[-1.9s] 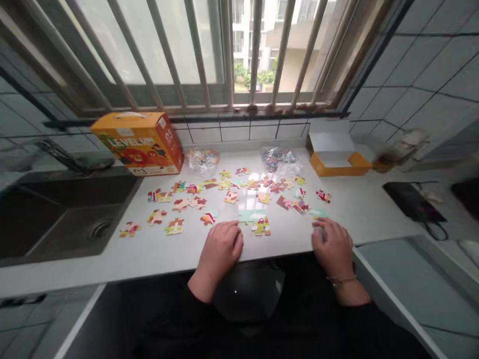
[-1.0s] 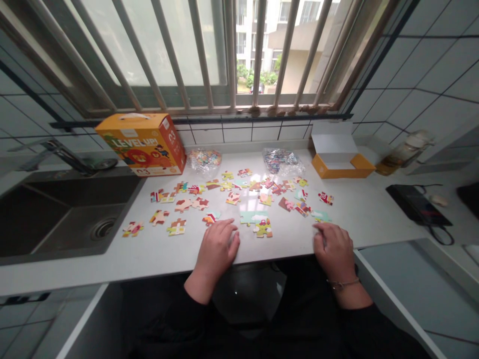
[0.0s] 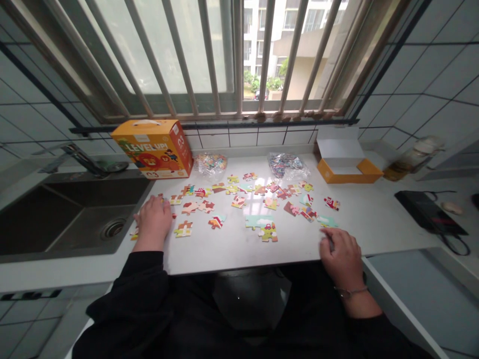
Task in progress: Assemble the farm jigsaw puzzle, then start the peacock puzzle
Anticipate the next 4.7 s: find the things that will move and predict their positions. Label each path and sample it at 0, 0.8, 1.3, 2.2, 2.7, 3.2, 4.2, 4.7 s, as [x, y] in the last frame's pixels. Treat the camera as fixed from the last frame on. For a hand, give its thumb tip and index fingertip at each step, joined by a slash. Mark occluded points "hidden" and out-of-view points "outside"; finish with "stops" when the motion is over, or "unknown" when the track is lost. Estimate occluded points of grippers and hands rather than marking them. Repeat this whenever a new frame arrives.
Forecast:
green grass puzzle piece: [233, 179] [233, 179] [233, 179] [233, 179] [233, 179] [233, 179] [233, 172] [233, 168]
left hand: [167, 202]/[164, 197] [184, 203]/[187, 199] [195, 223]/[195, 227] [225, 241]/[219, 252] [225, 241]/[220, 253] [223, 238]/[221, 225] [244, 181]/[239, 177] [238, 174]/[236, 173]
right hand: [326, 240]/[324, 230] [323, 237]/[322, 238] [327, 238]/[338, 225] [325, 237]/[323, 231] [326, 238]/[325, 229] [326, 238]/[322, 230] [327, 237]/[322, 237] [327, 237]/[323, 237]

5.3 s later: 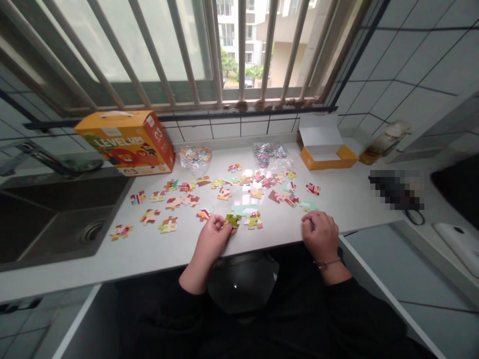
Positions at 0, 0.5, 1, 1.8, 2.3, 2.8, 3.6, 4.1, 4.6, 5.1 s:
green grass puzzle piece: [233, 220] [240, 222] [240, 222] [244, 221] [237, 220] stops
green grass puzzle piece: [217, 183] [217, 183] [217, 183] [217, 183] [217, 183] [217, 183] [217, 183] [216, 183] [215, 184] [244, 230]
left hand: [235, 223]/[223, 223] [237, 225]/[231, 224] [235, 225]/[234, 228] [242, 234]/[244, 223] [234, 228]/[236, 219] [235, 230]/[236, 220] [235, 237]/[239, 222] [232, 238]/[235, 227] [232, 237]/[234, 229] [231, 242]/[234, 227]
right hand: [307, 221]/[304, 221] [307, 221]/[304, 221] [307, 221]/[304, 221] [261, 237]/[256, 219] [248, 231]/[247, 210] [250, 231]/[249, 211] [249, 219]/[247, 213] [218, 190]/[218, 182] [218, 189]/[213, 175] [248, 237]/[244, 227]

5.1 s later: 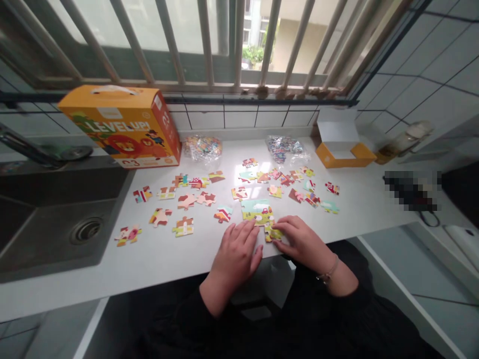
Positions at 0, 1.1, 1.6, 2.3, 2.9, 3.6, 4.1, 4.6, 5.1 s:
green grass puzzle piece: [272, 233] [273, 235] [261, 232] [240, 219] [242, 220] stops
light blue sky puzzle piece: [329, 207] [329, 207] [329, 207] [329, 207] [329, 207] [329, 207] [329, 207] [329, 207] [325, 219]
left hand: [259, 246]/[261, 230] [257, 242]/[259, 231] [253, 235]/[253, 226] [235, 218]/[232, 215] [239, 219]/[236, 216] [256, 241]/[256, 223] [220, 223]/[224, 216] [222, 220]/[222, 214] [241, 231]/[243, 223]
right hand: [276, 240]/[271, 230] [276, 242]/[275, 229] [271, 233]/[265, 227] [274, 227]/[267, 223] [274, 227]/[267, 222] [275, 227]/[268, 222] [277, 226]/[271, 223] [301, 213]/[295, 207] [325, 223]/[323, 212]

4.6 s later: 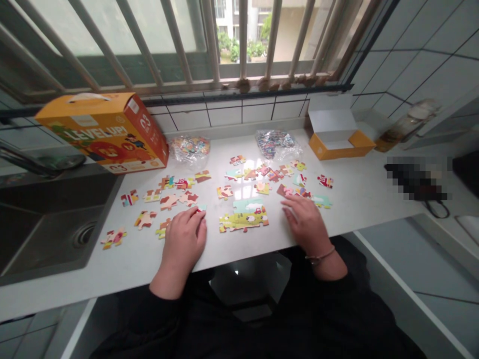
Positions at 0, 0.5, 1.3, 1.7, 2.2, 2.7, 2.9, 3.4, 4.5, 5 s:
light blue sky puzzle piece: [322, 201] [314, 215] [291, 222] [290, 221] [289, 222] [254, 210] [226, 208] [224, 209] stops
pink and yellow animal puzzle piece: [225, 191] [225, 191] [225, 191] [225, 191] [225, 191] [225, 191] [225, 191] [225, 191] [222, 193] [261, 186]
partly assembled farm puzzle section: [250, 212] [250, 212] [250, 212] [250, 212] [250, 212] [250, 212] [250, 212] [250, 212] [250, 212] [239, 209]
left hand: [203, 221]/[205, 214] [222, 232]/[226, 223] [219, 228]/[220, 221] [219, 228]/[221, 221] [219, 228]/[221, 222] [219, 228]/[221, 222] [219, 228]/[221, 221] [220, 229]/[223, 220] [238, 233]/[244, 224] [231, 226]/[237, 220]
right hand: [286, 210]/[281, 204] [313, 220]/[313, 209] [292, 227]/[292, 215] [291, 225]/[292, 214] [291, 228]/[294, 213] [259, 208]/[262, 203] [233, 206]/[231, 199] [231, 205]/[228, 203] [226, 194]/[224, 194] [260, 188]/[259, 177]

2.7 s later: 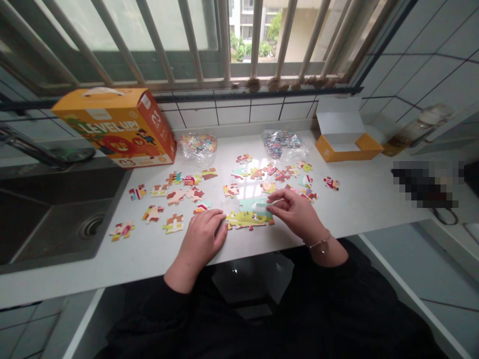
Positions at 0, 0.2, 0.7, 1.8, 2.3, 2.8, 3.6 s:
light blue sky puzzle piece: [262, 207] [233, 205] [230, 206] stops
pink and yellow animal puzzle piece: [231, 190] [231, 190] [231, 190] [229, 191] [269, 184] [290, 191] [278, 211]
partly assembled farm puzzle section: [254, 214] [254, 214] [254, 214] [254, 214] [251, 205] [244, 195] [240, 191]
left hand: [225, 224]/[227, 219] [225, 224]/[227, 218] [226, 226]/[229, 217] [243, 230]/[250, 222] [237, 223]/[243, 218] [225, 214]/[231, 208] [222, 210]/[231, 208]
right hand: [267, 207]/[269, 201] [240, 204]/[238, 197] [236, 203]/[234, 201] [232, 192]/[230, 192] [267, 187]/[266, 175] [290, 197]/[290, 186] [274, 216]/[282, 210]

